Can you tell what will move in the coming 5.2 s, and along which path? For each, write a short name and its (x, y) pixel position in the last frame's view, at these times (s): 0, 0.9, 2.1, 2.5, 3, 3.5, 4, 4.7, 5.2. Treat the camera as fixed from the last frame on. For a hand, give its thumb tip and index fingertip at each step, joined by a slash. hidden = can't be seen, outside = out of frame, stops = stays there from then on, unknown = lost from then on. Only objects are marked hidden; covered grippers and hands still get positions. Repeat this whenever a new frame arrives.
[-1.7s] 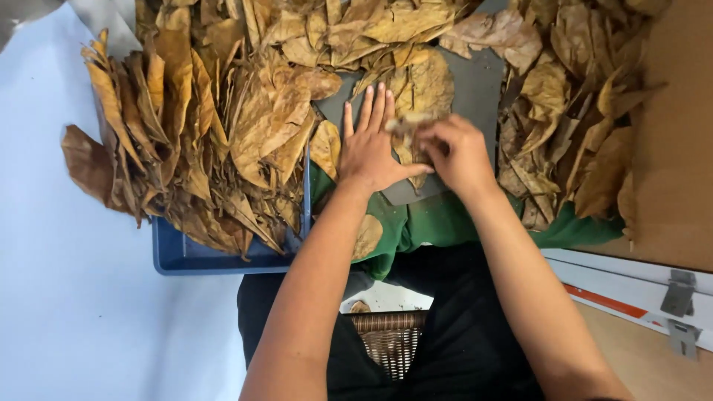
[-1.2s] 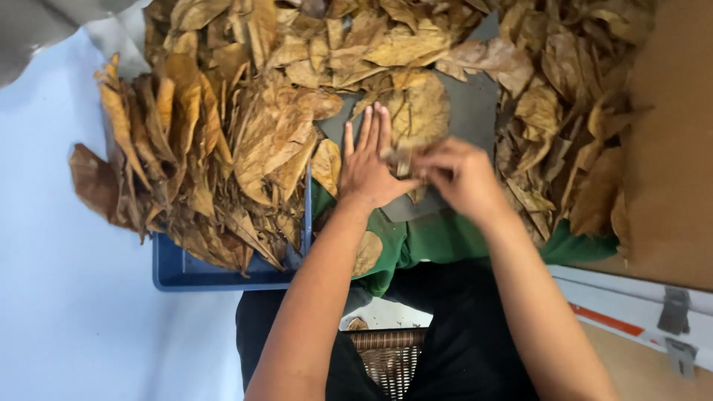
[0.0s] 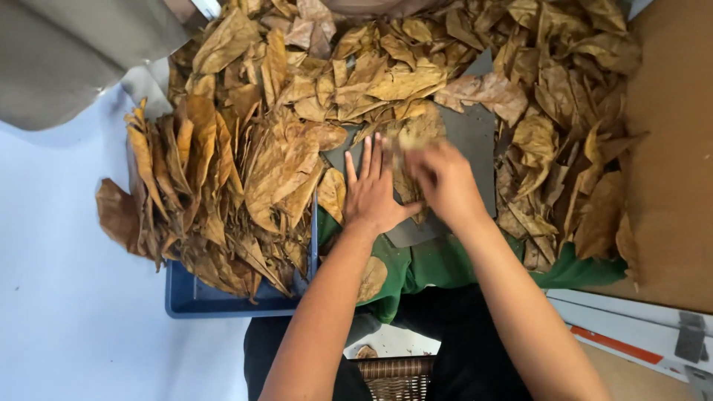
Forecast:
crumpled orange-brown wiping cloth: (408, 156) (407, 172) (417, 185) (419, 114) (422, 117) (436, 153) (448, 149) (490, 128) (414, 160)
broad golden-brown dried leaf: (421, 131) (421, 131) (421, 131) (421, 131) (421, 131) (421, 131) (423, 142) (473, 120) (425, 170)
left hand: (421, 203)/(388, 143) (420, 209)/(386, 142) (427, 205)/(391, 139) (432, 204)/(391, 138) (429, 204)/(393, 136) (426, 196)/(413, 150) (429, 195)/(417, 166) (445, 161)/(444, 122) (415, 189)/(415, 181)
right hand: (414, 168)/(410, 167) (412, 176)/(408, 178) (427, 196)/(421, 190) (432, 127)/(429, 116) (428, 123)/(426, 119) (448, 166)/(443, 154) (459, 163)/(456, 149) (491, 139)/(507, 122) (420, 170)/(422, 153)

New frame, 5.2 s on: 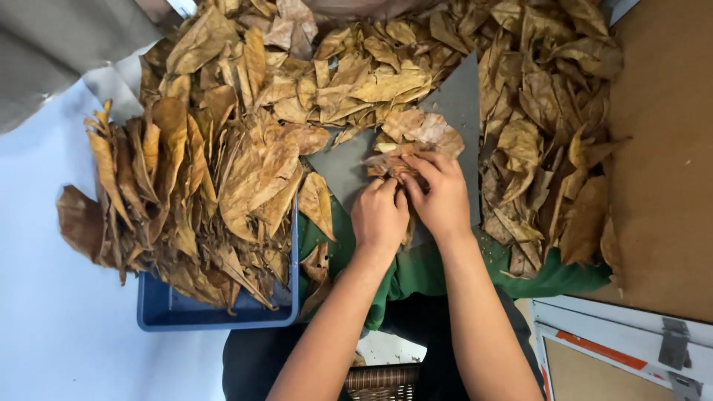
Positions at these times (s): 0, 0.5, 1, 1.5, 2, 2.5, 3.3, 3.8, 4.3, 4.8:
crumpled orange-brown wiping cloth: (399, 166) (401, 166) (410, 174) (401, 171) (428, 199) (424, 196) (404, 183) (405, 196) (412, 184) (403, 187)
broad golden-brown dried leaf: (403, 184) (402, 189) (404, 198) (404, 198) (404, 198) (404, 198) (404, 198) (387, 196) (354, 194) (354, 194)
pale pinkish dried leaf: (426, 131) (426, 131) (426, 131) (426, 131) (426, 131) (438, 125) (523, 112) stops
left hand: (400, 196)/(400, 187) (405, 195)/(397, 186) (411, 198)/(391, 180) (398, 189)/(382, 170) (409, 200)/(378, 153) (405, 202)/(380, 149) (413, 209)/(380, 149) (416, 225)/(383, 160) (415, 212)/(382, 151) (414, 221)/(384, 152)
right hand: (405, 177)/(406, 159) (408, 169)/(403, 155) (418, 187)/(410, 170) (419, 177)/(414, 166) (427, 180)/(426, 173) (454, 128)/(451, 121) (408, 199)/(407, 177) (413, 213)/(410, 203) (417, 198)/(418, 186) (417, 200)/(411, 192)

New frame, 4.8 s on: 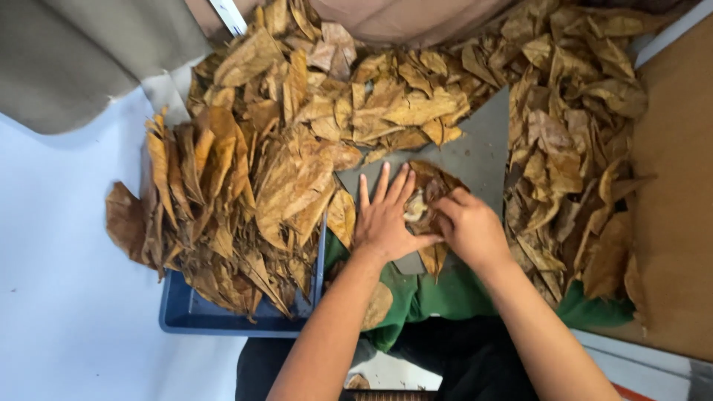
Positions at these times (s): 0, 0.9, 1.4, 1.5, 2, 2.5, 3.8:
crumpled orange-brown wiping cloth: (428, 207) (433, 154) (430, 173) (433, 150) (431, 192) (432, 227) (434, 146)
right hand: (442, 220)/(437, 212) (447, 163)/(449, 157) (440, 186)/(439, 185) (445, 156)/(444, 153) (443, 202)/(440, 198) (447, 244)/(439, 235) (445, 149)/(445, 142)

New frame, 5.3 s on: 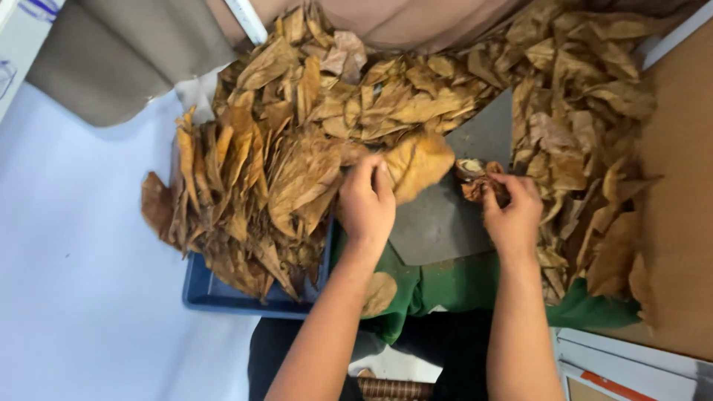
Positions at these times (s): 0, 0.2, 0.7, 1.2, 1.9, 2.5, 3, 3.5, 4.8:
crumpled orange-brown wiping cloth: (479, 180) (478, 182) (463, 175) (469, 181) (471, 177) stops
broad golden-brown dried leaf: (414, 165) (337, 140) (248, 148) (222, 145) (211, 160) stops
left hand: (382, 167)/(386, 163) (292, 145)/(295, 124) (220, 168)/(219, 170) (241, 178)/(213, 148) (349, 145)/(356, 131) (470, 95)/(468, 99) (481, 89)/(489, 91) (482, 78)/(484, 83) (510, 22)/(504, 9)
right hand: (487, 191)/(490, 177) (483, 191)/(490, 177) (472, 189)/(476, 176) (476, 197)/(482, 182) (477, 195)/(482, 178) (473, 189)/(476, 176) (475, 190)/(480, 173) stops

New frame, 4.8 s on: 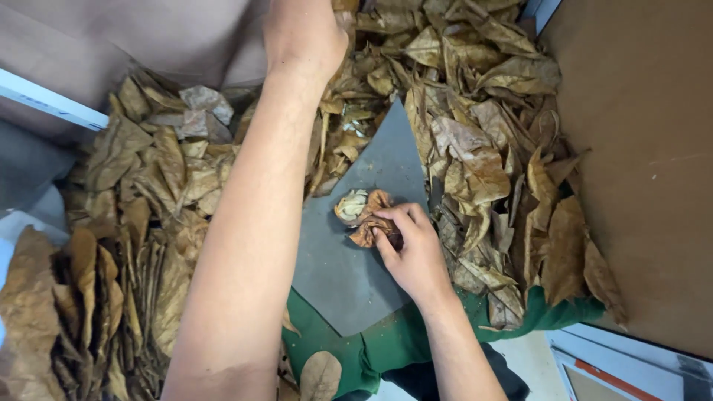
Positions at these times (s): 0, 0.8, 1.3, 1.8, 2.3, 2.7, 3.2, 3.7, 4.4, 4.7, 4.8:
crumpled orange-brown wiping cloth: (370, 217) (367, 217) (367, 217) (370, 218) (372, 220) (382, 214) (347, 254) (352, 275) (353, 273) (335, 212) (330, 228)
small tan oval dried leaf: hidden (299, 112) (299, 112) (305, 105) (304, 216) (324, 272) (323, 295) stops
folded squarish light-brown dried leaf: (343, 20) (296, 58) (270, 48) (251, 80) stops
left hand: (339, 19)/(325, 4) (274, 58)/(303, 45) (264, 67)/(268, 51) (298, 115)/(294, 111) (306, 195)/(308, 180) (349, 289)/(340, 266) (370, 292)/(346, 258) (362, 290)/(326, 231) (365, 296)/(322, 233) stops
right hand: (378, 235)/(377, 214) (376, 234)/(376, 214) (376, 235)/(376, 215) (379, 236)/(377, 217) (381, 236)/(378, 217) (393, 229)/(392, 213) (361, 269)/(348, 252) (372, 289)/(360, 278) (374, 285)/(362, 277) (350, 220)/(341, 214) (354, 241)/(343, 235)

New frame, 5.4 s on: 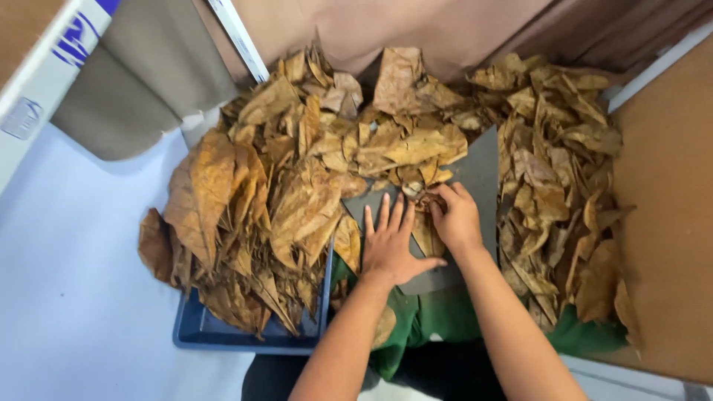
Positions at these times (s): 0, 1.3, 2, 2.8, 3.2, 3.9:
crumpled orange-brown wiping cloth: (422, 195) (424, 195) (422, 199) (433, 202) (463, 204) (452, 204)
small tan oval dried leaf: (427, 231) (427, 231) (427, 231) (427, 231) (427, 231) (407, 216)
left hand: (441, 261)/(413, 202) (441, 260)/(410, 200) (439, 257)/(410, 203) (440, 255)/(405, 197) (440, 259)/(410, 197) (437, 246)/(406, 219)
right hand: (433, 207)/(430, 198) (432, 209)/(434, 201) (435, 210)/(434, 206) (441, 208)/(439, 196) (475, 214)/(474, 201) (456, 219)/(462, 215)

